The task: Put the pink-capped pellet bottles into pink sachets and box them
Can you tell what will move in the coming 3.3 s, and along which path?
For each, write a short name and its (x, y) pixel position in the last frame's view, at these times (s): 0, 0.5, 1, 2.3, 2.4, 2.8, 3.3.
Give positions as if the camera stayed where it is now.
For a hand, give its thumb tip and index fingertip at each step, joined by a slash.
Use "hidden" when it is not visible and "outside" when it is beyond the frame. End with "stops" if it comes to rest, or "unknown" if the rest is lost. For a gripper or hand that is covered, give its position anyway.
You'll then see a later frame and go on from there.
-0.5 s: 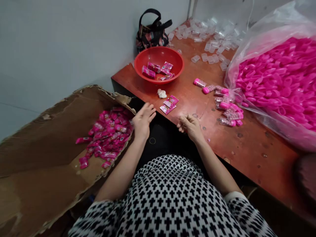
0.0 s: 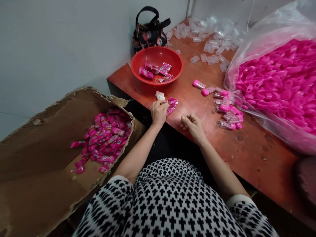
pink printed sachet: (172, 103) (169, 106) (161, 112) (176, 117) (177, 118) (179, 113) (180, 115)
pink-capped pellet bottle: (199, 84) (199, 84) (199, 84) (181, 124) (181, 124) (183, 124) (181, 129)
left hand: (169, 105)/(170, 104) (170, 110)/(169, 114) (163, 113)/(162, 115) (173, 113)/(173, 116) (175, 114)/(175, 116) (185, 120)/(181, 123) (184, 122)/(183, 125)
right hand: (182, 116)/(183, 118) (173, 110)/(178, 104) (182, 96)/(183, 93) (180, 132)/(180, 131) (181, 131)/(180, 131) (181, 131)/(180, 130) (182, 133)/(183, 129)

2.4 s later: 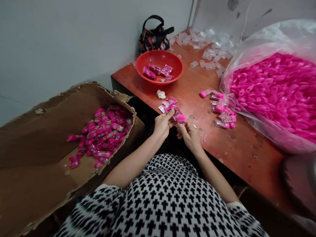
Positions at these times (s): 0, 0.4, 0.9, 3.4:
left hand: (175, 109)/(175, 112) (184, 114)/(180, 118) (183, 116)/(181, 120) unknown

